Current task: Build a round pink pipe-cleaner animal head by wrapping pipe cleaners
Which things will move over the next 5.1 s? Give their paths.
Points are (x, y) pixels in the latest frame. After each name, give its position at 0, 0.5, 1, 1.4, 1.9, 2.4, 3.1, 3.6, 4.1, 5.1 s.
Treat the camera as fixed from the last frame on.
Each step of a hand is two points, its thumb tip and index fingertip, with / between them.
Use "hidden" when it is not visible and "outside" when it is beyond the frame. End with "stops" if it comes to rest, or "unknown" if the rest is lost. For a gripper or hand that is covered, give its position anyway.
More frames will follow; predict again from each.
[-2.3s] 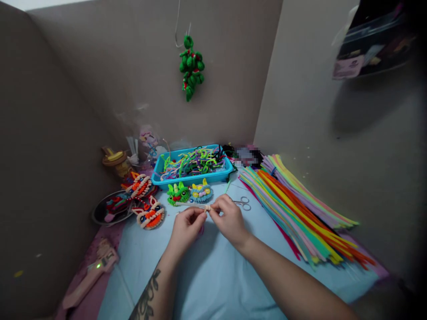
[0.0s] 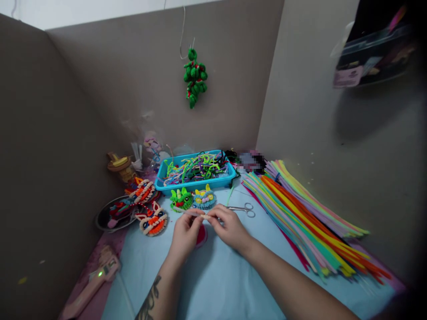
right hand: (210, 216)/(206, 220) (213, 212)/(212, 216) (211, 218)/(210, 210) (211, 218)/(209, 220) (210, 217)/(208, 218) (208, 216)/(208, 221) (207, 219)/(209, 225) (206, 218)/(210, 225) (208, 219)/(208, 225) (209, 219)/(210, 227)

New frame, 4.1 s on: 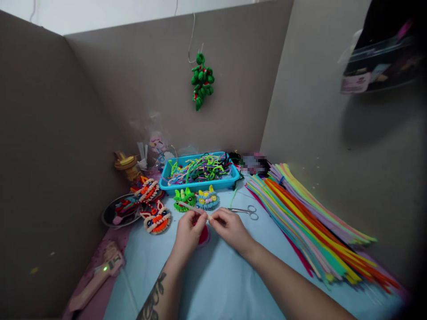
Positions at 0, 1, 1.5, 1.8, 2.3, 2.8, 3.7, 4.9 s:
left hand: (207, 213)/(206, 216) (206, 215)/(208, 215) (203, 214)/(206, 214) (206, 215)/(206, 218) (200, 213)/(202, 212) (206, 216)/(206, 215) (201, 211)/(201, 207) (201, 212)/(201, 217)
right hand: (211, 218)/(211, 224) (212, 218)/(213, 226) (206, 219)/(205, 227) (209, 217)/(208, 224) (207, 219)/(202, 212) (210, 217)/(206, 222) (211, 216)/(209, 218) (215, 214)/(217, 218)

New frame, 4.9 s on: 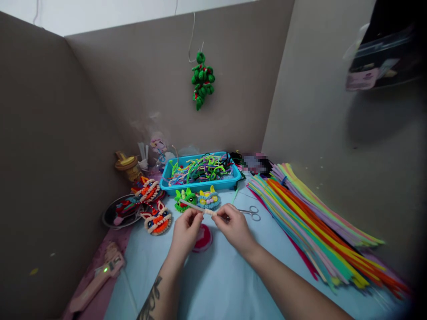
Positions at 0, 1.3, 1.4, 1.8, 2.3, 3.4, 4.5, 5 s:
left hand: (202, 214)/(202, 219) (204, 214)/(203, 215) (203, 213)/(203, 215) (201, 213)/(203, 213) (209, 216)/(209, 216) (207, 215)/(207, 216) (205, 214)/(203, 211) (202, 214)/(199, 210)
right hand: (216, 216)/(219, 220) (216, 215)/(215, 218) (215, 215)/(216, 219) (213, 221)/(209, 217) (213, 217)/(212, 220) (217, 213)/(216, 216) (215, 218)/(215, 220) (213, 219)/(211, 221)

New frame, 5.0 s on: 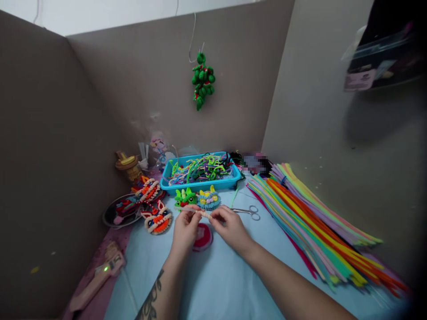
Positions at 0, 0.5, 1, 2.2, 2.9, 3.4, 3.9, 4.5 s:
left hand: (202, 212)/(199, 209) (202, 212)/(199, 209) (203, 212)/(201, 210) (206, 213)/(203, 210) (201, 210)/(201, 206) (204, 215)/(208, 216) (205, 211)/(204, 221) (206, 211)/(207, 215)

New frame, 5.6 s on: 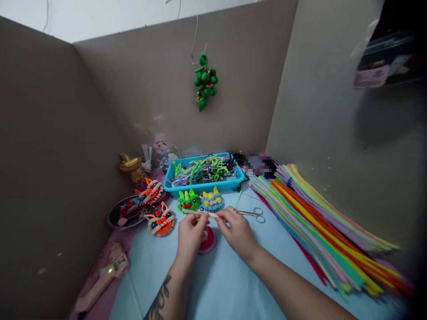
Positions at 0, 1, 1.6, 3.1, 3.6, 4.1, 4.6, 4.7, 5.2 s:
pale pink pipe cleaner: (212, 215) (211, 213) (210, 213) (210, 215) (210, 215) (209, 213) (208, 213) (207, 214) (201, 210)
left hand: (207, 212)/(206, 217) (204, 213)/(203, 208) (204, 213)/(203, 211) (206, 216)/(203, 212) (204, 215)/(202, 215) (202, 212)/(199, 213) (207, 213)/(204, 206) (209, 214)/(206, 206) (202, 212)/(199, 209)

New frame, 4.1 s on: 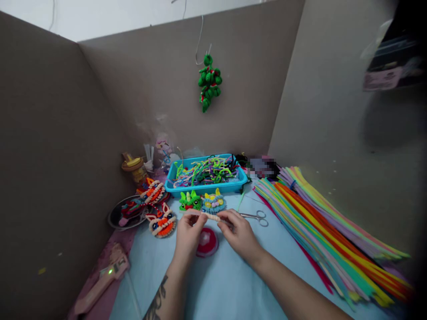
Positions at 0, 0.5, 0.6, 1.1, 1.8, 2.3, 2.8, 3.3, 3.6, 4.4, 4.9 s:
pale pink pipe cleaner: (211, 216) (211, 216) (210, 217) (204, 212) (167, 202) (216, 222) (212, 218) (218, 219) stops
thin translucent rod: (203, 213) (203, 211) (202, 213) (201, 211) (242, 180) (228, 195) (232, 187) (256, 218) stops
left hand: (205, 215)/(202, 215) (210, 216)/(207, 208) (212, 217)/(209, 208) (205, 215)/(201, 211) (172, 204)/(173, 202) (214, 224)/(216, 219) (211, 220)/(213, 215) (214, 223)/(218, 219) (219, 225)/(220, 220) (215, 225)/(215, 218) (215, 222)/(216, 222)
right hand: (220, 222)/(216, 219) (221, 221)/(219, 225) (220, 222)/(217, 225) (216, 225)/(215, 231) (240, 205)/(239, 202) (221, 217)/(221, 217) (241, 202)/(236, 199) (227, 214)/(224, 212) (219, 221)/(219, 220) (222, 217)/(221, 217) (218, 222)/(220, 221)

